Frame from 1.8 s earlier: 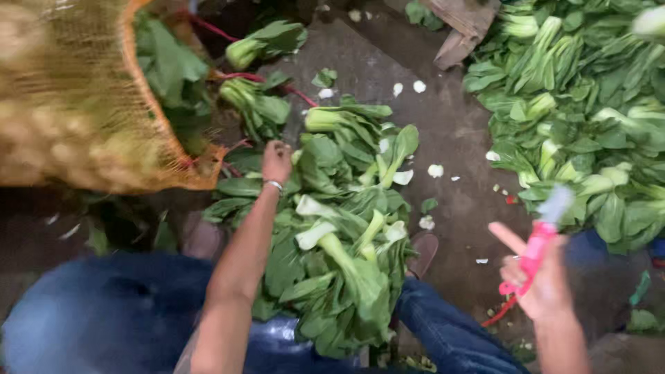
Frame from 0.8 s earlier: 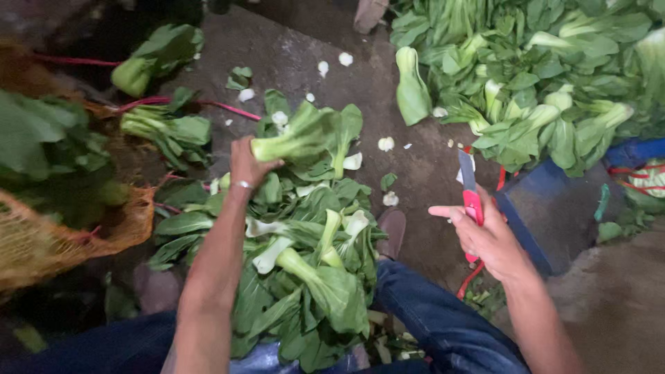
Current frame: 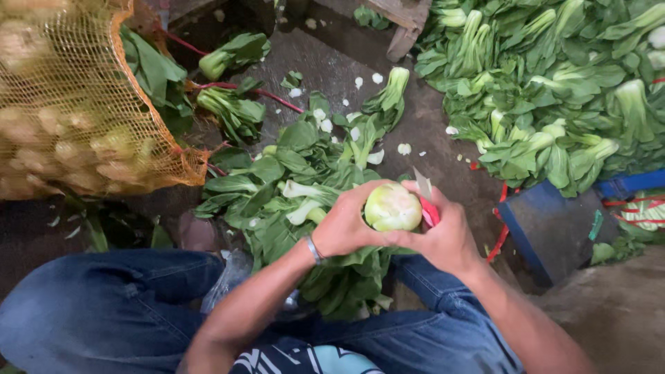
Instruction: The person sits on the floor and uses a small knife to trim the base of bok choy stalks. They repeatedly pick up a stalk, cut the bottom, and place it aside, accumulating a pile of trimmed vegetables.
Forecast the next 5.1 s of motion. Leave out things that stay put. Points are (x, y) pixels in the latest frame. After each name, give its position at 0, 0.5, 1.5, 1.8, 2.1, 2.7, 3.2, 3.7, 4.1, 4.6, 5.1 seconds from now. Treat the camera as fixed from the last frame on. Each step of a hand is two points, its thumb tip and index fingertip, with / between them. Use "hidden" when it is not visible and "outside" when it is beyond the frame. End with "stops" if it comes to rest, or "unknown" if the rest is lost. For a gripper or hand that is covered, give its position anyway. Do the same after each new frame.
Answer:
small knife with pink-red handle: (428, 206) (389, 219) (379, 224) (378, 222) (381, 226) (402, 203) (399, 207) (409, 215) (428, 213) (403, 199) (397, 196)
large bok choy: (392, 210) (363, 221) (355, 205) (356, 205) (356, 211) (357, 217) (368, 210) (369, 211) (363, 200) (352, 216) (363, 208)
left hand: (395, 237)/(385, 174) (352, 251)/(370, 215) (360, 242)/(365, 196) (362, 243)/(365, 196) (360, 249)/(365, 196) (355, 262)/(368, 214) (367, 205)/(366, 188) (351, 181)/(335, 156) (343, 197)/(363, 175) (331, 187)/(363, 184) (372, 229)/(368, 181)
right hand: (387, 236)/(405, 183) (384, 245)/(385, 209) (374, 233)/(401, 224) (372, 232)/(408, 226) (377, 232)/(413, 227) (398, 209)/(425, 208) (371, 239)/(391, 195) (378, 235)/(395, 189) (396, 232)/(407, 180) (380, 215)/(387, 184) (372, 219)/(393, 195)

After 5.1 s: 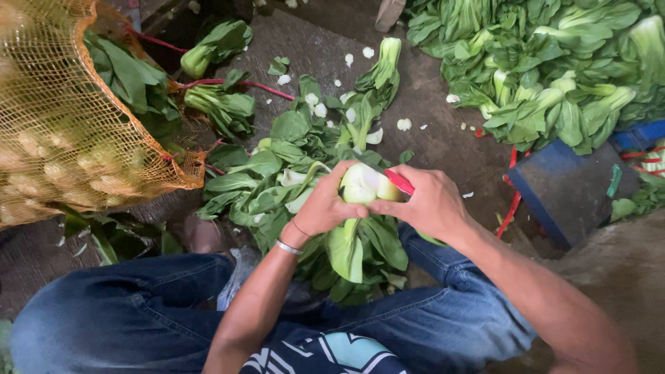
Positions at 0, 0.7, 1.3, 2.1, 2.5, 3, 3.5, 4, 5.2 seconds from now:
small knife with pink-red handle: (395, 179) (403, 179) (400, 184) (383, 202) (381, 203) (382, 210) (406, 198) (476, 162) (491, 165)
large bok choy: (361, 195) (347, 203) (378, 198) (344, 184) (354, 191) (354, 201) (371, 211) (423, 179) hidden
small leafy bok choy: (219, 107) (219, 107) (219, 107) (219, 107) (219, 107) (219, 107) (219, 107) (219, 107) (213, 93)
left hand: (371, 216)/(364, 167) (324, 158)/(364, 165) (384, 235)/(361, 151) (351, 203)/(351, 158) (368, 226)/(369, 185) (363, 233)/(367, 194) (375, 244)/(381, 196) (309, 162)/(307, 149) (233, 93)/(203, 107)
right hand: (371, 206)/(391, 178) (388, 191)/(397, 171) (385, 205)/(398, 180) (376, 221)/(393, 192) (376, 214)/(403, 199) (380, 208)/(415, 204) (390, 224)/(395, 178) (449, 161)/(440, 171) (481, 182)/(467, 172)

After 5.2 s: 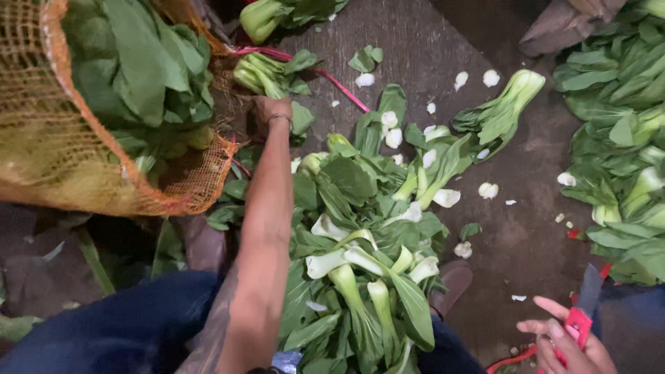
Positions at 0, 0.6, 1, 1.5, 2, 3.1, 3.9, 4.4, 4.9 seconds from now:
small knife with pink-red handle: (580, 317) outside outside outside (459, 355) outside outside outside outside
small leafy bok choy: (268, 83) outside outside outside outside outside outside outside outside
left hand: (294, 85)/(252, 86) (390, 325)/(433, 299) outside (397, 354)/(399, 358) outside/(427, 354) outside/(413, 355) outside outside/(414, 366) (380, 325)/(395, 324)
right hand: (555, 329)/(540, 301) outside/(545, 331) outside outside outside/(433, 348) outside outside outside outside

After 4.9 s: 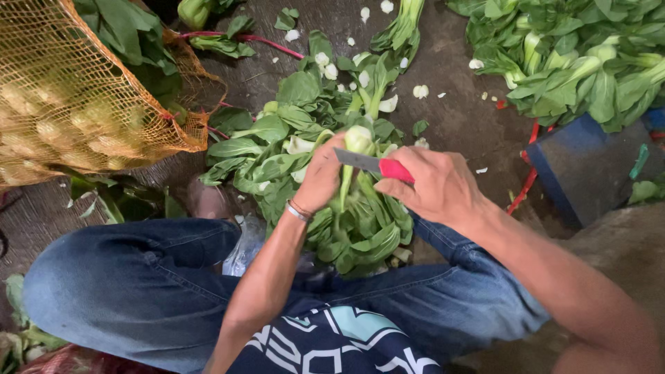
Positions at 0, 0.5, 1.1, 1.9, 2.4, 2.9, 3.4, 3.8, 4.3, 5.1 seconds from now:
small knife with pink-red handle: (384, 167) (387, 160) (418, 175) (504, 136) (492, 130) (403, 110) (395, 129) (368, 141) (372, 128) (362, 138)
small leafy bok choy: (356, 149) (361, 160) (387, 195) hidden hidden hidden hidden hidden hidden hidden
plump bok choy: (199, 9) (199, 9) (199, 9) (199, 9) (238, 15) (378, 144) (335, 153) (357, 166) (340, 151) (334, 152)
left hand: (346, 143)/(361, 149) (350, 154)/(372, 158) (396, 185)/(396, 194) (201, 1)/outside (247, 4)/outside (389, 169)/(366, 112) (352, 162)/(321, 138) (327, 137)/(347, 147) (344, 163)/(328, 124) (353, 197)/(314, 126)
right hand: (375, 190)/(391, 164) (383, 173)/(402, 162) (408, 196)/(406, 169) (487, 125)/(484, 123) (476, 133)/(474, 123) (382, 153)/(391, 108) (366, 170)/(393, 141) (348, 174)/(360, 135) (357, 154)/(350, 145) (334, 171)/(345, 132)

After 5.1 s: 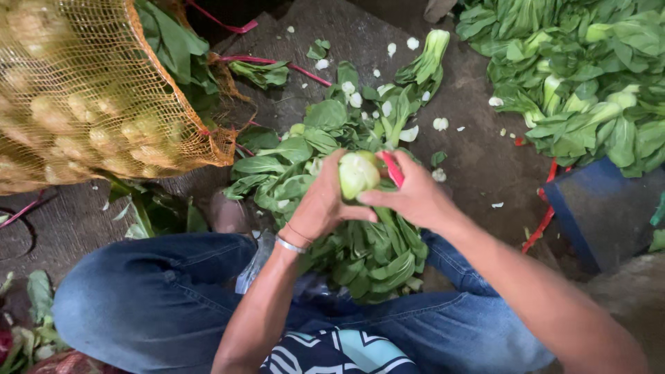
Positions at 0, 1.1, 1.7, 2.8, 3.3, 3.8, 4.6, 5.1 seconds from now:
small knife with pink-red handle: (391, 166) (393, 189) (397, 201) (417, 236) (452, 176) (435, 189) (395, 221) (396, 219)
plump bok choy: (359, 177) (357, 181) (367, 195) (376, 209) (343, 218) (374, 212) (365, 195) (369, 198)
left hand: (376, 221)/(344, 151) (360, 191)/(363, 159) (379, 222)/(378, 183) (391, 238)/(385, 180) (320, 168)/(368, 178) (371, 199)/(376, 171) (382, 216)/(365, 168) (379, 229)/(371, 176)
right hand: (361, 196)/(373, 159) (388, 202)/(406, 190) (388, 210)/(418, 203) (409, 247)/(438, 232) (430, 184)/(423, 181) (407, 208)/(410, 177) (389, 238)/(414, 218) (392, 232)/(420, 218)

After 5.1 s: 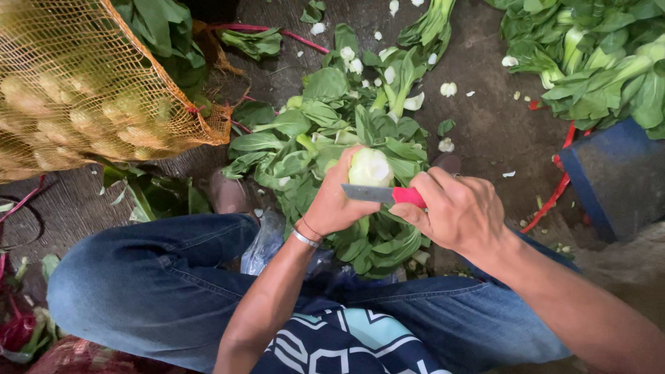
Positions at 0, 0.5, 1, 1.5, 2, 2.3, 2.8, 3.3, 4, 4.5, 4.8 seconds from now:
small knife with pink-red handle: (396, 195) (400, 196) (438, 172) (450, 224) (421, 180) (453, 175) (580, 162) (544, 134) (511, 127) (447, 159) (429, 197)
plump bok choy: (370, 172) (371, 178) (377, 181) (289, 156) (395, 210) (420, 236) hidden hidden hidden hidden hidden
pale round-based bok choy: hidden hidden hidden hidden hidden hidden hidden (224, 83) (235, 73) (380, 133) (399, 174)
left hand: (380, 205)/(369, 149) (379, 207)/(370, 154) (383, 209)/(373, 156) (304, 133)/(279, 124) (421, 233)/(407, 208) (326, 129)/(335, 119) (221, 96)/(222, 88) (217, 77)/(216, 67) (231, 92)/(228, 56) (372, 135)/(381, 99) (403, 199)/(398, 148)
right hand: (392, 209)/(422, 193) (395, 209)/(430, 196) (434, 176)/(460, 179) (426, 217)/(445, 224) (407, 197)/(405, 190) (454, 182)/(449, 182) (574, 153)/(568, 129) (527, 141)/(525, 117) (490, 142)/(488, 119) (439, 172)/(450, 146) (424, 211)/(452, 194)

